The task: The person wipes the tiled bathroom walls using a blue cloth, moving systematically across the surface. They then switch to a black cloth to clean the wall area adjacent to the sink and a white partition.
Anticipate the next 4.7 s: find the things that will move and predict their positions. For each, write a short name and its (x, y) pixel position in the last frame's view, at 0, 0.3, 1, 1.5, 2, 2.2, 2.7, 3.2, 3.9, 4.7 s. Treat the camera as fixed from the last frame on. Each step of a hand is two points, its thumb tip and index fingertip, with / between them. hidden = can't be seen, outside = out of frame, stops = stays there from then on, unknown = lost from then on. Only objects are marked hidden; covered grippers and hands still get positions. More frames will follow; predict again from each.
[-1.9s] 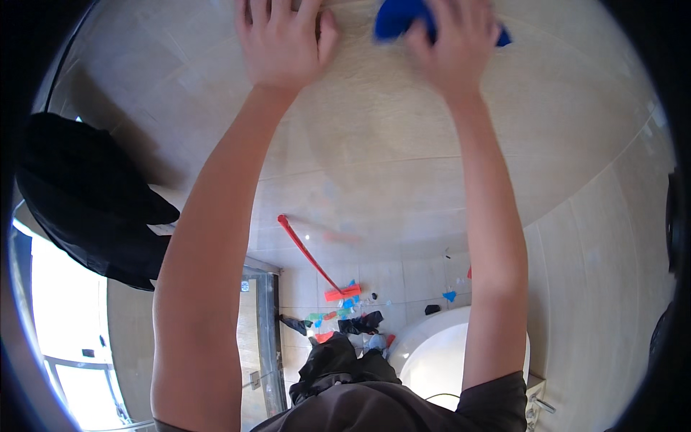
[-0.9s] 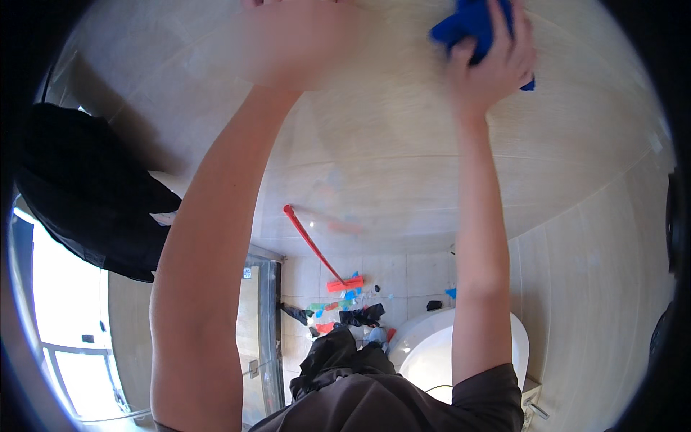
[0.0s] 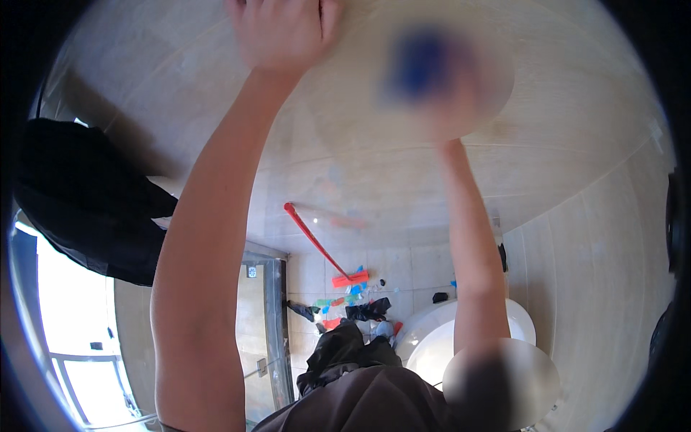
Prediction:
blue cloth: (430, 65) (383, 151) (385, 160) (419, 101) outside outside outside (493, 19) (502, 37) (525, 8)
left hand: outside outside (345, 44)/outside (346, 45)/outside (339, 55)/(324, 4) (333, 50)/(319, 1) outside outside (463, 12)/outside (475, 9)/outside
right hand: (414, 81)/(421, 49) (375, 165)/(357, 142) (366, 173)/(361, 152) (420, 116)/(389, 102) unknown

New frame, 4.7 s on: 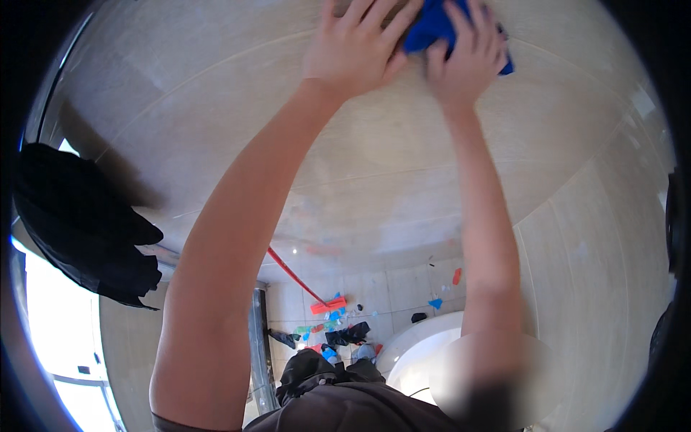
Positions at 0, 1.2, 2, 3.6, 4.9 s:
blue cloth: (456, 30) (416, 110) (419, 131) (425, 128) outside
left hand: (405, 42)/outside (408, 36)/outside (408, 42)/outside (398, 42)/(411, 1) (402, 61)/(415, 16)
right hand: (439, 37)/(444, 1) (398, 130)/(389, 100) (403, 142)/(400, 119) (419, 144)/(409, 117) outside

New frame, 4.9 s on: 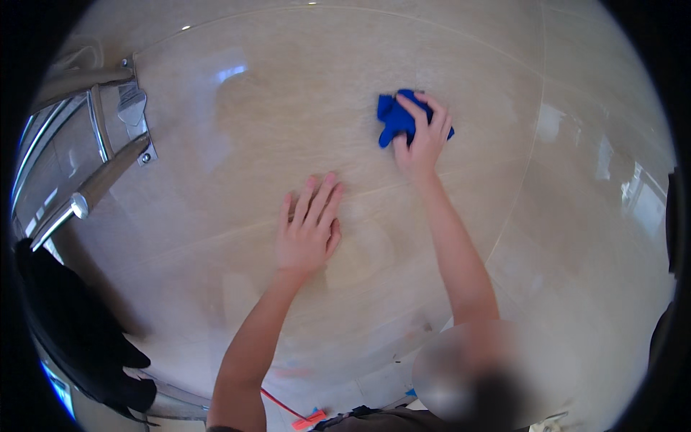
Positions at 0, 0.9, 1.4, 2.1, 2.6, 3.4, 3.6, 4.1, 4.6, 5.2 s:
blue cloth: (409, 118) (415, 157) (419, 167) (415, 183) (446, 130) (440, 147) (409, 206) (450, 141) (407, 229) (428, 185)
left hand: (332, 221)/(338, 186) (385, 166)/(391, 123) (389, 172)/(396, 134) (386, 169)/(391, 135) (381, 176)/(389, 140) (380, 169)/(389, 135) (379, 170)/(388, 137) (381, 196)/(392, 165) (373, 195)/(384, 165) (376, 229)/(385, 202)
right hand: (401, 131)/(399, 98) (409, 130)/(411, 130) (410, 159)/(412, 154) (404, 177)/(411, 173) (447, 116)/(450, 118) (439, 138)/(442, 139) (407, 196)/(410, 195) (449, 132)/(450, 132) (404, 221)/(406, 219) (429, 177)/(431, 177)

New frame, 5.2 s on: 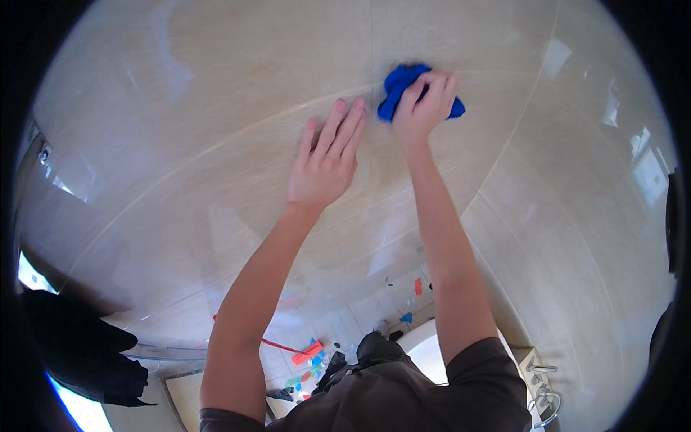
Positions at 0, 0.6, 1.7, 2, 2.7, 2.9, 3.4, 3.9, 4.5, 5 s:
blue cloth: (416, 93) (403, 110) (404, 113) (396, 142) (393, 167) (377, 212) (356, 248) (396, 195) (474, 46) (464, 83)
left hand: (348, 149)/(357, 115) (356, 150)/(362, 111) (359, 153)/(366, 117) (354, 162)/(358, 126) (350, 163)/(366, 130) (346, 168)/(357, 137) (327, 185)/(333, 158) (349, 165)/(356, 143) (414, 90)/(432, 60) (420, 96)/(430, 57)
right hand: (417, 83)/(420, 83) (394, 102)/(397, 100) (406, 106)/(407, 104) (396, 132)/(397, 132) (383, 162)/(387, 161) (365, 213)/(370, 213) (338, 260)/(342, 256) (395, 205)/(385, 206) (467, 39)/(476, 35) (461, 77)/(467, 72)

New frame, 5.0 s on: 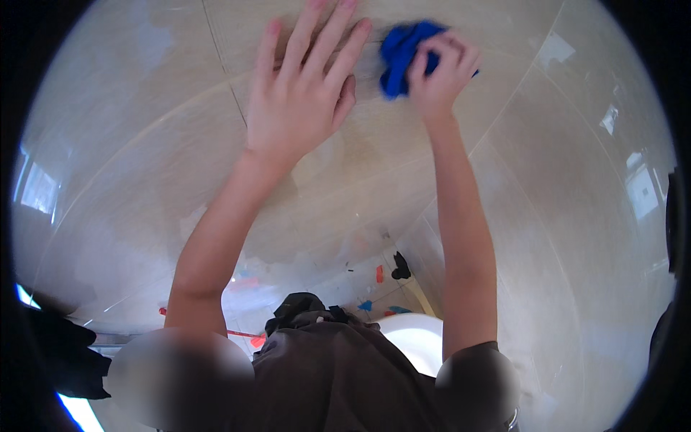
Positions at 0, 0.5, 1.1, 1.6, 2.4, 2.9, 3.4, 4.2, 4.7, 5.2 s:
blue cloth: (419, 58) (394, 96) (399, 74) (383, 42) (361, 104) (391, 119) (385, 163) (374, 181) (383, 175) (370, 169)
left hand: (340, 78)/(356, 23) (341, 80)/(366, 30) (331, 82)/(356, 31) (327, 78)/(339, 25) (324, 95)/(340, 48) (325, 94)/(336, 48) (323, 113)/(327, 71) (329, 156)/(334, 124) (338, 180)/(343, 153) (340, 184)/(339, 156)
right hand: (416, 51)/(423, 44) (394, 87)/(402, 81) (396, 63)/(403, 56) (369, 37)/(379, 30) (350, 106)/(355, 99) (356, 129)/(385, 108) (371, 165)/(387, 153) (367, 183)/(384, 171) (375, 178)/(389, 160) (361, 177)/(372, 158)

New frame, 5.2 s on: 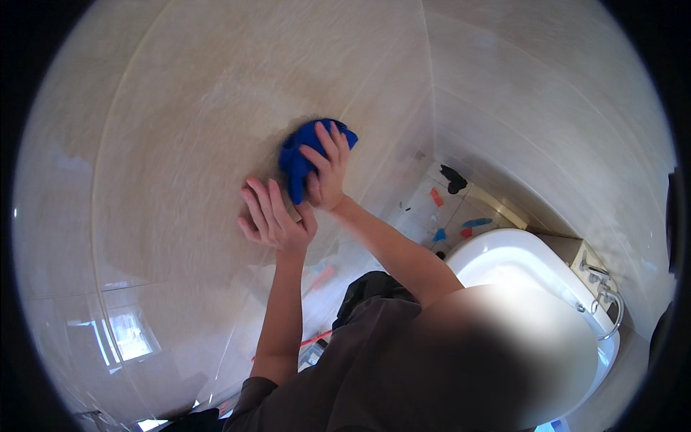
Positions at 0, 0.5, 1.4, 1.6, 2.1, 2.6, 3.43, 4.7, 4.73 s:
blue cloth: (313, 153) (373, 182) (290, 90) (181, 47) outside outside hidden hidden hidden
left hand: (294, 196)/(264, 178) (292, 198)/(276, 180) (295, 223)/(280, 204) (237, 206)/(202, 182) (192, 51)/(167, 6) (197, 55)/(156, 17) (227, 38)/outside (214, 51)/(190, 30) (212, 52)/(187, 30)
right hand: (311, 169)/(308, 140) (375, 179)/(382, 175) (287, 89)/(307, 47) (188, 55)/(169, 5) outside outside unknown

